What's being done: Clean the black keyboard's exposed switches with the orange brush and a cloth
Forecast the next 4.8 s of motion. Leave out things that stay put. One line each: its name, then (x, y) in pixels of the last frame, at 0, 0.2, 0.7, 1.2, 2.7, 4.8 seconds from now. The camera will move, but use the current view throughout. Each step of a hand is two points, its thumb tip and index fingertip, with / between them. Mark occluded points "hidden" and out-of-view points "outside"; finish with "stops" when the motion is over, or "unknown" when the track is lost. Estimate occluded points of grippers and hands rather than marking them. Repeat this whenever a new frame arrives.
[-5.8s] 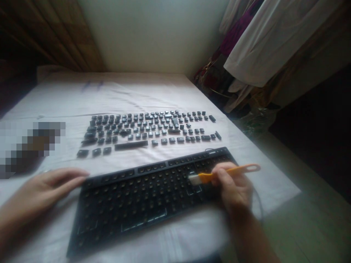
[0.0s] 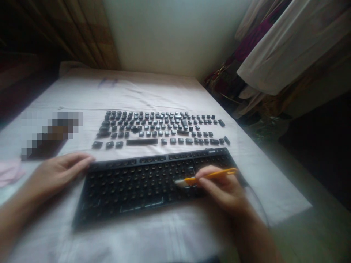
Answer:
orange brush: (206, 177) (204, 178) (205, 178) (206, 178) (201, 183) (189, 171)
right hand: (199, 178)/(197, 178) (197, 179)/(194, 180) (198, 179)/(196, 180) (200, 179)/(197, 180) (196, 183)/(191, 187) (183, 173)/(181, 178)

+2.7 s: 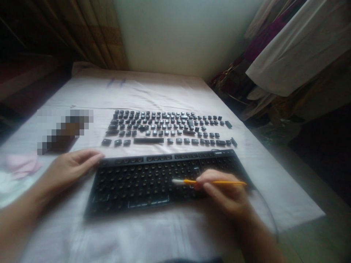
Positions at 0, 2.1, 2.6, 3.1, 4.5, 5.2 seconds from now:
orange brush: (208, 183) (197, 170) (192, 174) (194, 172) (197, 173) (190, 182)
right hand: (203, 183)/(198, 186) (191, 172)/(189, 177) (183, 177)/(181, 180) (186, 175)/(183, 179) (190, 174)/(186, 177) (182, 183)/(178, 189)

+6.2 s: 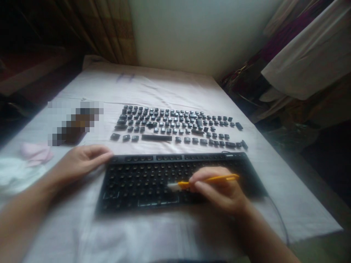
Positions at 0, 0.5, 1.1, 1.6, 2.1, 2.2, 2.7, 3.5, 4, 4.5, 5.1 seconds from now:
orange brush: (203, 182) (201, 181) (196, 185) (197, 185) (195, 187) (195, 186) (190, 189) (185, 189) (185, 191) (190, 191) (186, 190)
right hand: (194, 182)/(191, 188) (195, 184)/(188, 187) (188, 187)/(183, 191) (189, 187)/(183, 192) (187, 188)/(181, 193) (188, 188)/(182, 192) (183, 191)/(177, 196) (170, 187)/(163, 191) (171, 189)/(165, 194) (174, 188)/(168, 194) (172, 189)/(164, 189)

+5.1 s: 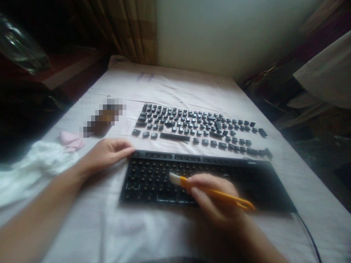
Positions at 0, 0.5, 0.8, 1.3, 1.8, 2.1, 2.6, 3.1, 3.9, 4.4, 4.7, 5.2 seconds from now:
orange brush: (211, 191) (198, 189) (191, 196) (177, 176) (172, 178) (169, 184) (168, 186) (183, 177) (190, 181) (190, 182) (184, 184) (185, 184)
right hand: (194, 188)/(188, 187) (184, 185)/(177, 183) (177, 194)/(173, 195) (165, 174)/(161, 175) (160, 178)/(155, 180) (158, 183)/(153, 188) (155, 187)/(152, 189) (172, 176)/(165, 177) (180, 181)/(173, 180) (180, 181)/(172, 180) (176, 183)/(168, 183) (177, 183)/(168, 185)

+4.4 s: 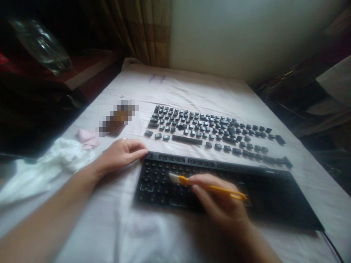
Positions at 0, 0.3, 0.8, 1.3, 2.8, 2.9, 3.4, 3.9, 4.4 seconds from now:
orange brush: (207, 187) (200, 189) (202, 189) (206, 192) (199, 192) (196, 193) (196, 191) (201, 182) (180, 187)
right hand: (196, 185)/(189, 183) (191, 187)/(183, 187) (193, 187)/(185, 188) (195, 188)/(189, 189) (190, 188)/(183, 188) (187, 188)/(180, 189) (185, 187)/(177, 188) (188, 182)/(182, 179) (171, 183)/(165, 183)

